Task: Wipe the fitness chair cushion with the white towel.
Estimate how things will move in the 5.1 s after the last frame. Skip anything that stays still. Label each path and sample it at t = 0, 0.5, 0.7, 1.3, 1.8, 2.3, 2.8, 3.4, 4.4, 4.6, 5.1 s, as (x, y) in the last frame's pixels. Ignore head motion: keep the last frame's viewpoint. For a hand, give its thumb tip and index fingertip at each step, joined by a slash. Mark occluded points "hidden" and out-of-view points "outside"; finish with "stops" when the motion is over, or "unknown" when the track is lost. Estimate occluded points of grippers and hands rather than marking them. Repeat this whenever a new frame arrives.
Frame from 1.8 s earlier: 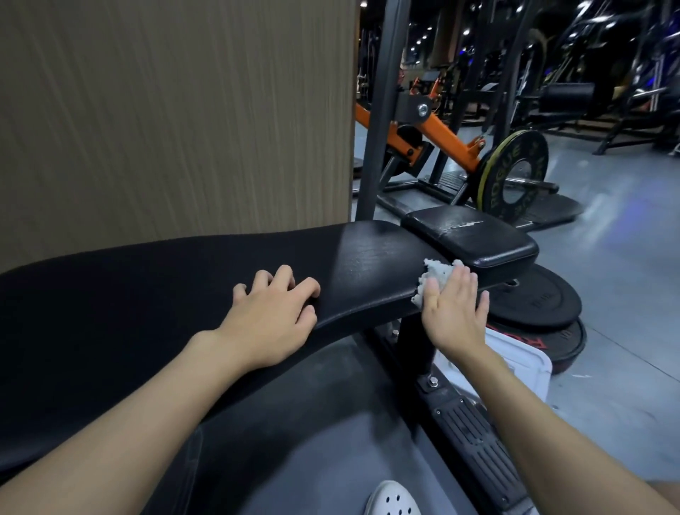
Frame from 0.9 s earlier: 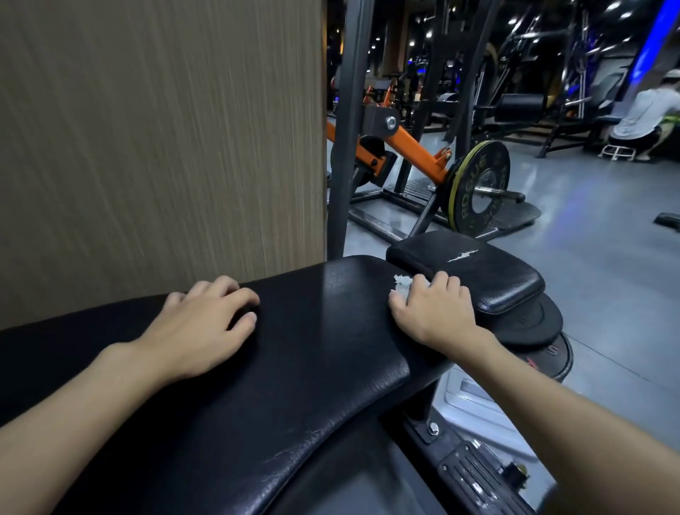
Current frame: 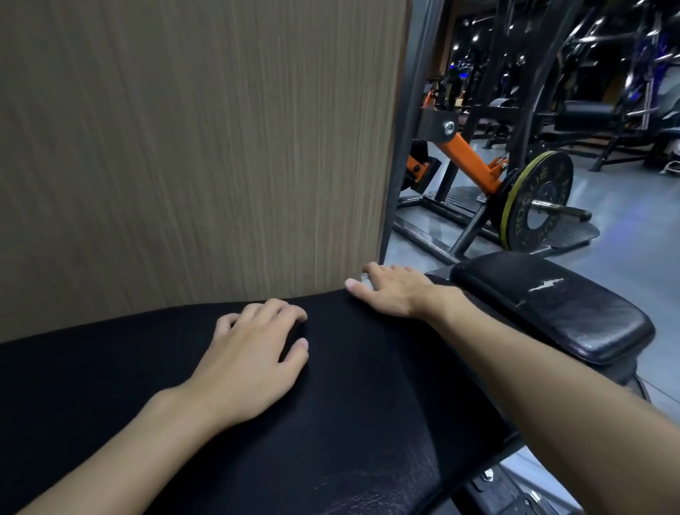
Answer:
small frayed white towel: (367, 278) (287, 303) (232, 311) (56, 341) outside outside outside outside (532, 312) (496, 301) (486, 291)
left hand: (309, 333)/(312, 318) (161, 361)/(181, 325) (100, 383)/(123, 340) outside outside outside outside outside (500, 321)/(479, 312) (501, 315)/(482, 308) (503, 314)/(486, 306)
right hand: (347, 282)/(372, 281) (260, 310)/(300, 305) (201, 318)/(249, 311) outside/(86, 332) outside outside outside outside (540, 294)/(513, 272) (503, 301)/(485, 277) (494, 295)/(473, 269)

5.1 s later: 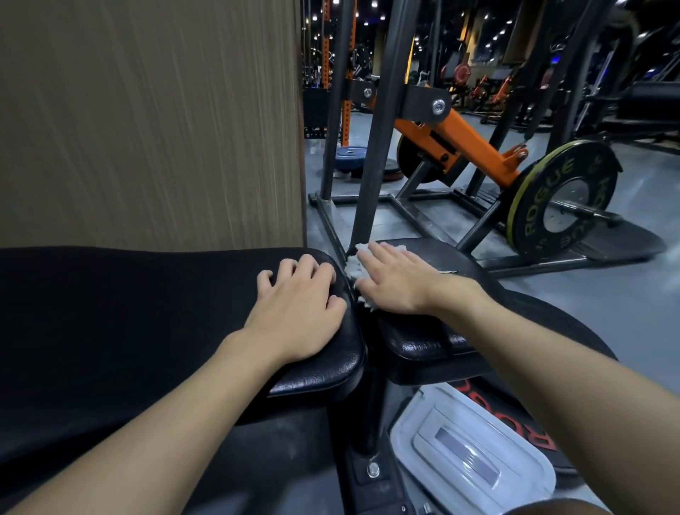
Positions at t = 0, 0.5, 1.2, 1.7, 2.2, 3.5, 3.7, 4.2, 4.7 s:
small frayed white towel: (361, 272) (375, 266) (414, 298) (409, 253) (447, 281) (386, 277) (445, 269) (400, 320) (405, 325)
left hand: (334, 291)/(334, 284) (375, 302)/(361, 280) (386, 309)/(367, 284) (386, 309)/(369, 283) (386, 311)/(367, 286) (367, 309)/(354, 289) (362, 305)/(357, 282) (339, 308)/(353, 284) (338, 307)/(352, 282)
right hand: (358, 276)/(359, 249) (377, 268)/(378, 245) (417, 309)/(414, 274) (411, 255)/(415, 243) (448, 285)/(449, 256) (390, 281)/(384, 257) (447, 275)/(450, 253) (396, 355)/(408, 320) (401, 345)/(415, 312)

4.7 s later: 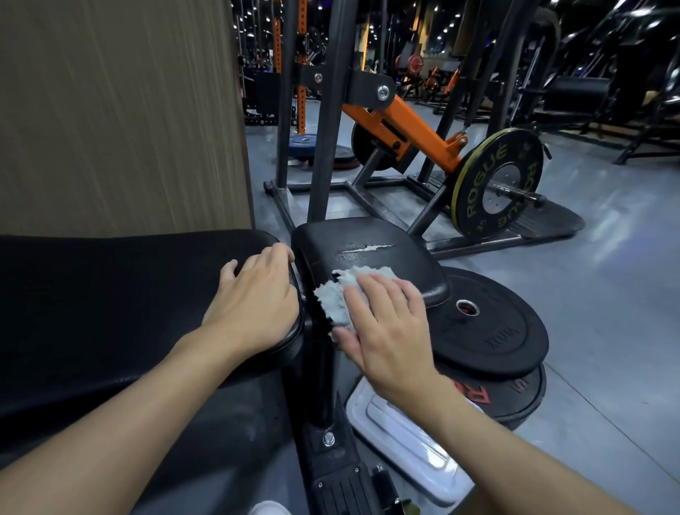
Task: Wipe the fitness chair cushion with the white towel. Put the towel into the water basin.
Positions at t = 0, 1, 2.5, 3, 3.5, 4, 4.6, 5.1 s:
small frayed white towel: (342, 295) (401, 238) (313, 283) (339, 297) (382, 282) (336, 272) outside hidden
left hand: (278, 282)/(292, 259) (290, 279)/(301, 256) (263, 264)/(262, 242) (308, 277)/(318, 257) (309, 277)/(315, 263) (331, 246)/(340, 273) outside unknown
right hand: (338, 313)/(353, 284) (385, 234)/(412, 238) (297, 275)/(299, 289) (346, 330)/(330, 293) (380, 310)/(371, 279) (335, 282)/(336, 224) outside unknown

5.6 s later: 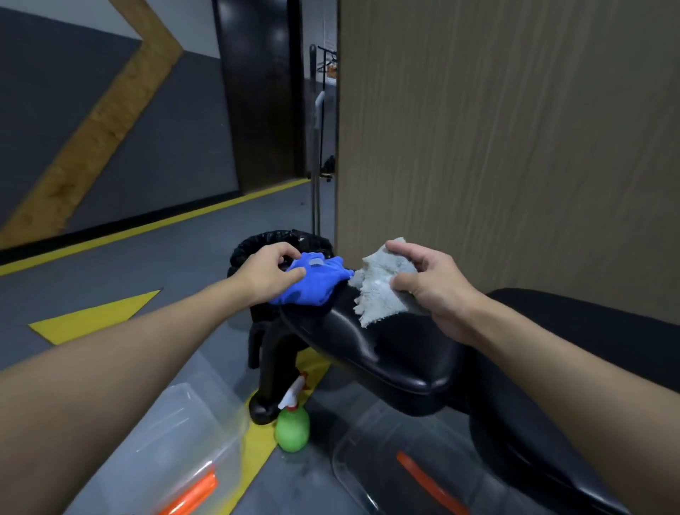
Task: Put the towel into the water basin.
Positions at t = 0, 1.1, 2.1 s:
small frayed white towel: (385, 285) (225, 391) (233, 435)
blue cloth: (312, 279) (135, 445) outside
left hand: (304, 271)/(302, 262) (116, 432)/(126, 403) outside/(97, 513)
right hand: (392, 287)/(384, 247) (223, 388)/(224, 350) (237, 447)/(225, 422)

